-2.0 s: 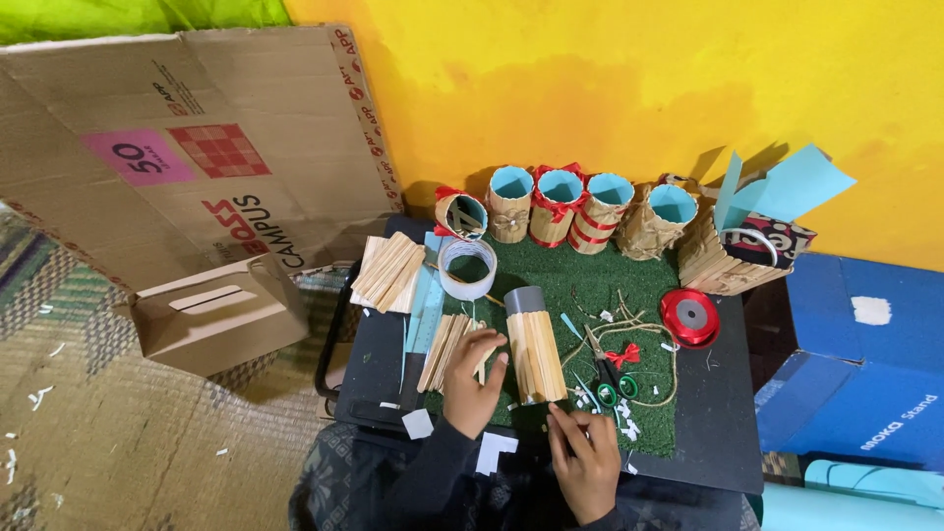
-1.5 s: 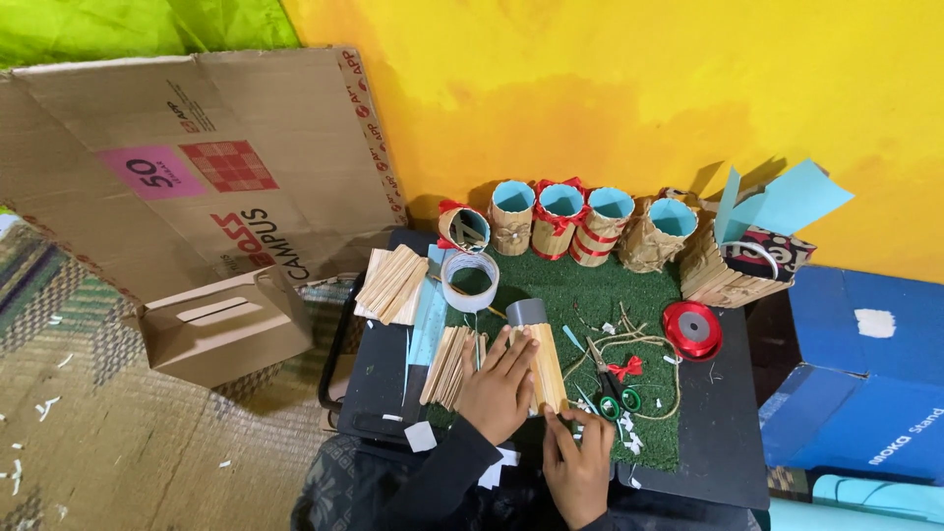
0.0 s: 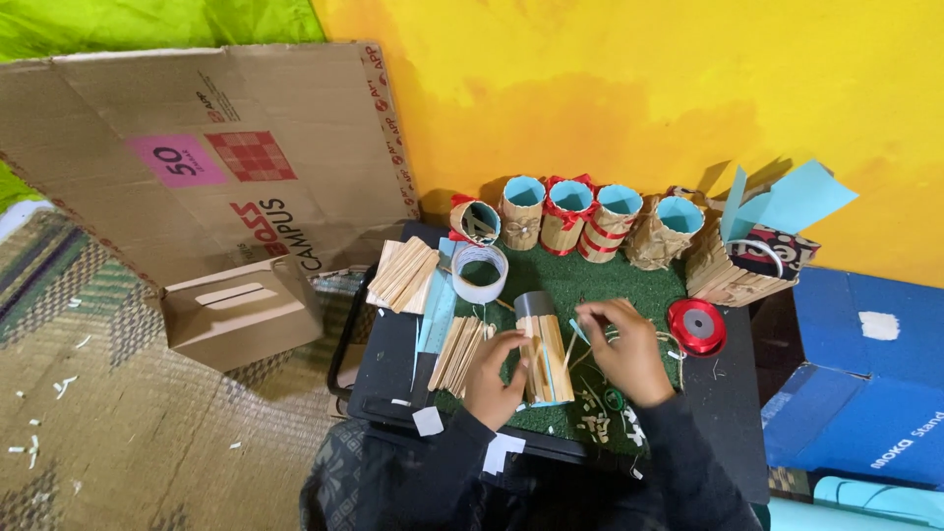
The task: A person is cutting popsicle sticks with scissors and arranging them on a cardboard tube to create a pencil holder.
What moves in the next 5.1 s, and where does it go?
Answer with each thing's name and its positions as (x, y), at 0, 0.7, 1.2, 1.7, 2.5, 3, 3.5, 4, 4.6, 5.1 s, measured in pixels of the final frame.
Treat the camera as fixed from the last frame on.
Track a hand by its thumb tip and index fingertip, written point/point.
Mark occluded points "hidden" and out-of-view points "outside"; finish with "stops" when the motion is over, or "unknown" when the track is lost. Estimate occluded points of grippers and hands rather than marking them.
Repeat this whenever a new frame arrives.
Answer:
thin wooden stick: (569, 350) (534, 350) (543, 350) (540, 350) (544, 351) (540, 362) stops
left hand: (522, 358)/(529, 340) (538, 375)/(535, 348) (546, 379)/(541, 351) (544, 381)/(542, 352) (546, 380)/(539, 339) (525, 372)/(529, 333) (505, 402)/(513, 382) (474, 454)/(483, 438) (474, 471)/(484, 457) (482, 461)/(491, 452)
right hand: (584, 317)/(577, 312) (543, 310)/(536, 307) (542, 317)/(532, 315) (535, 318)/(533, 312) (534, 317)/(533, 316) (578, 337)/(578, 321) (568, 424)/(566, 410) (538, 491)/(534, 479) (549, 417)/(550, 391) (564, 406)/(562, 402)

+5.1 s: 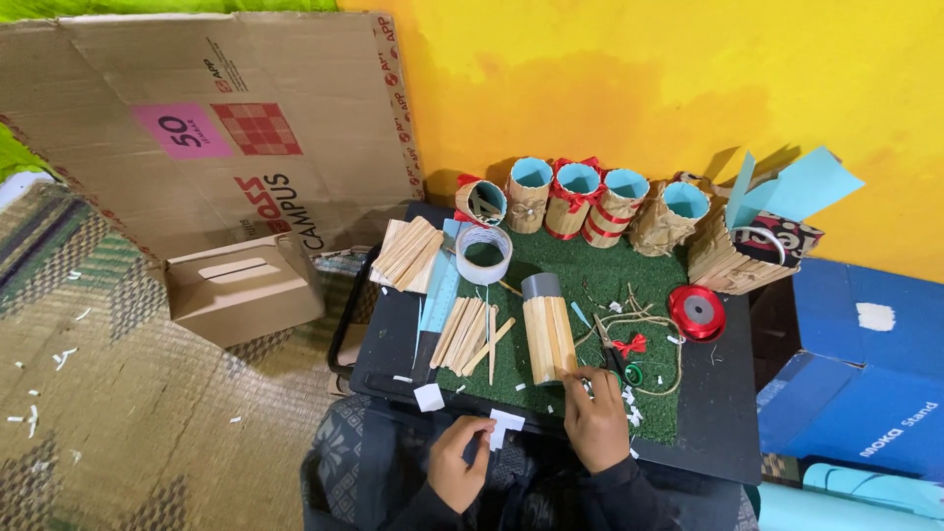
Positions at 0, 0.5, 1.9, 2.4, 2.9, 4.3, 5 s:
green-handled scissors: (614, 357) (614, 357) (614, 356) (621, 368) (584, 471) (508, 492) (530, 486)
thin wooden stick: (552, 339) (566, 360) (560, 411) stops
left hand: (486, 434)/(495, 425) (479, 420)/(489, 407) (497, 442)/(485, 442) (500, 456)/(490, 450) (497, 444)/(499, 447) (500, 446)/(500, 449) (448, 414)/(446, 405)
right hand: (568, 383)/(567, 378) (584, 389)/(585, 383) (612, 376)/(622, 357) (640, 394)/(631, 368) (575, 492)/(564, 446) (490, 517)/(508, 485) (526, 516)/(542, 467)

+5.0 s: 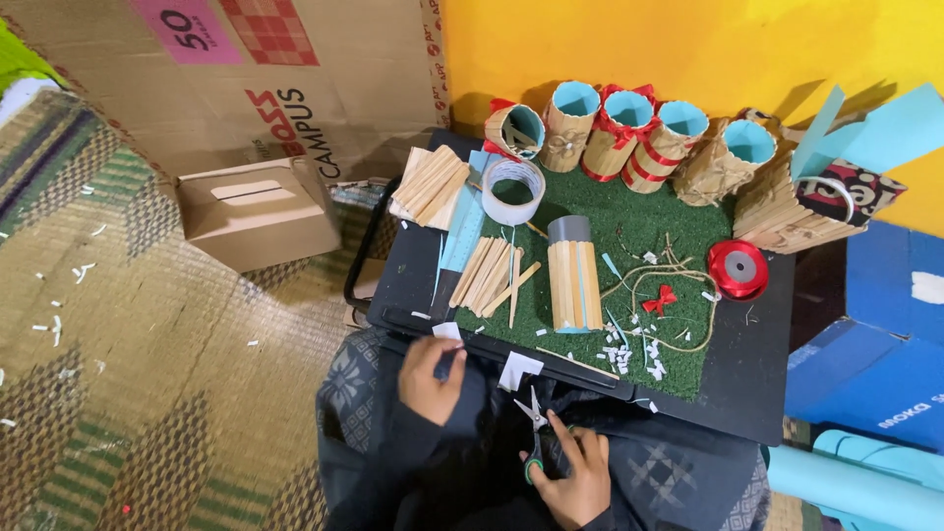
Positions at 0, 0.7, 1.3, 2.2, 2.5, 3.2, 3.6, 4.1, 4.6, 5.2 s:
green-handled scissors: (537, 431) (506, 385) (500, 375) (499, 364) (498, 366) (496, 367) (500, 363) (499, 367) (504, 367) (506, 371)
small square of white tape: (447, 333) (448, 334) (487, 342) (470, 320) (491, 338) (488, 337) (491, 331) (424, 293) (472, 332) (486, 330)
left hand: (460, 356)/(459, 347) (441, 332)/(446, 343) (492, 341)/(478, 348) (468, 317)/(459, 325) (482, 341)/(477, 347) (494, 341)/(476, 343) (488, 326)/(474, 336) (428, 294)/(418, 311) (475, 331)/(460, 335) (475, 325)/(473, 329)
right hand: (530, 458)/(550, 414) (506, 417)/(511, 365) (500, 407)/(511, 354) (500, 403)/(509, 349) (499, 403)/(508, 351) (495, 404)/(506, 353) (499, 393)/(509, 345) (500, 408)/(510, 355) (503, 403)/(515, 350) (507, 407)/(515, 359)

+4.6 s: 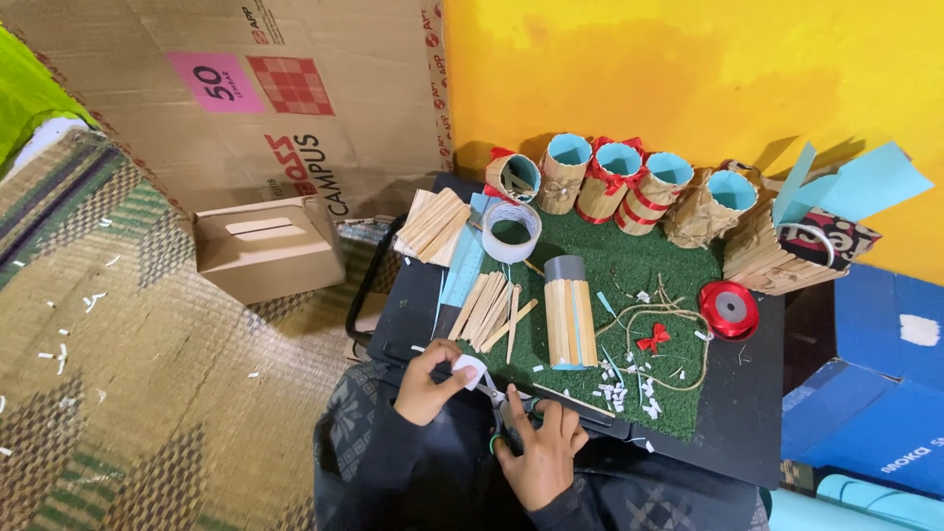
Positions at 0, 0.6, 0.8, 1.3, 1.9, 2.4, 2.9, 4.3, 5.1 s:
green-handled scissors: (500, 406) (502, 410) (516, 415) (510, 430) (521, 427) (517, 441) (522, 428) (507, 463) (508, 458)
small square of white tape: (469, 370) (483, 368) (410, 333) (494, 384) (465, 365) (503, 391) (393, 344) (429, 363) (429, 363)
left hand: (472, 369)/(457, 373) (472, 363)/(470, 366) (401, 330)/(403, 336) (497, 378)/(483, 386) (464, 370)/(463, 368) (514, 394)/(485, 392) (388, 344)/(382, 352) (504, 415)/(499, 426) (504, 416)/(501, 432)
right hand: (499, 443)/(511, 388) (503, 447)/(511, 398) (514, 443)/(516, 407) (526, 441)/(490, 413) (546, 446)/(509, 417) (536, 460)/(495, 437) (538, 439)/(508, 419) (499, 476)/(503, 445) (500, 465)/(498, 441)

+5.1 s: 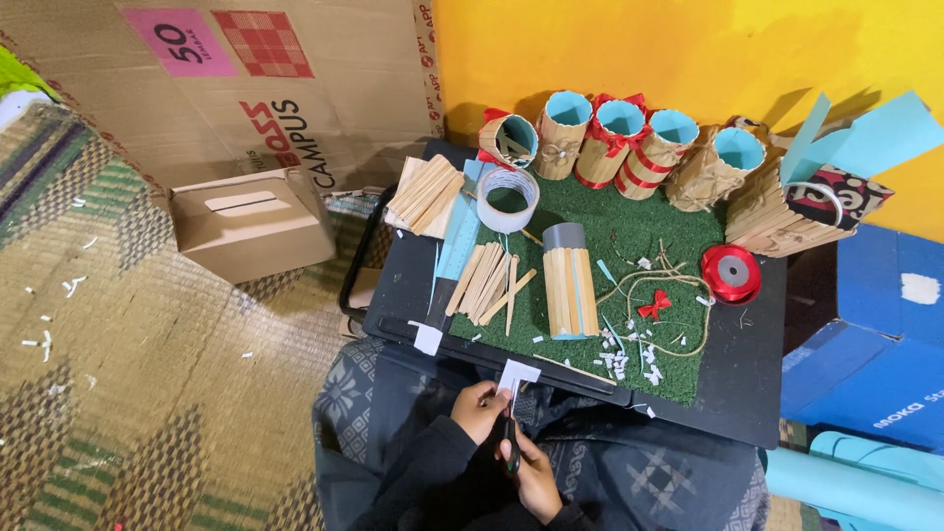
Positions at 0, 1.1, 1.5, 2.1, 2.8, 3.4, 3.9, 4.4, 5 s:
green-handled scissors: (512, 432) (511, 434) (510, 437) (500, 454) (562, 427) (553, 420) stops
left hand: (507, 391)/(504, 407) (509, 391)/(507, 406) (510, 392)/(507, 407) (509, 392)/(505, 401) (517, 403)/(491, 398) stops
right hand: (504, 440)/(501, 416) (499, 448)/(506, 419) (498, 450)/(507, 420) (492, 461)/(490, 483) (562, 446)/(565, 432) (549, 434)/(553, 425) stops

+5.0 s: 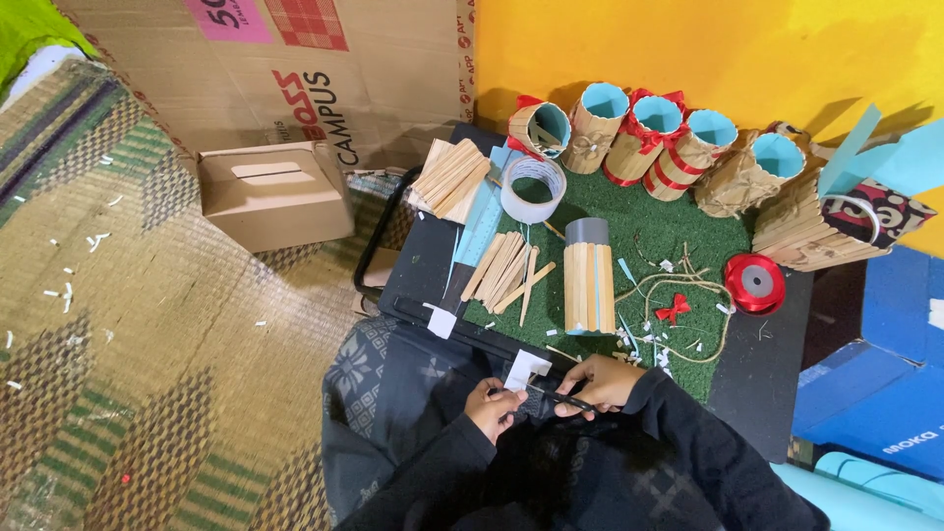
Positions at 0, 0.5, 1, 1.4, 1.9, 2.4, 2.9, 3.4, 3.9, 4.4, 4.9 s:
green-handled scissors: (563, 400) (564, 401) (563, 400) (568, 403) (581, 430) (676, 322) (673, 341) (683, 342) stops
thin wooden stick: (563, 354) (563, 354) (563, 354) (563, 354) (563, 354) (563, 354) (563, 354) (563, 354) (593, 355) (622, 357) (597, 350)
left hand: (524, 393)/(499, 389) (524, 392)/(500, 387) (524, 391)/(500, 388) (524, 392)/(504, 386) (537, 425)/(513, 411) (556, 413)/(544, 400) (578, 386)/(575, 370) (577, 401)/(606, 376) (607, 376)/(622, 369) (612, 378)/(628, 368) (619, 387)/(617, 395)
right hand: (554, 412)/(557, 408) (554, 414)/(557, 409) (557, 414)/(557, 408) (562, 420)/(560, 410) (598, 462)/(580, 440) (684, 349)/(703, 326) (678, 367)/(690, 334) (600, 405)/(602, 397) (644, 398)/(644, 394) (627, 395)/(647, 384) (628, 401)/(642, 389)

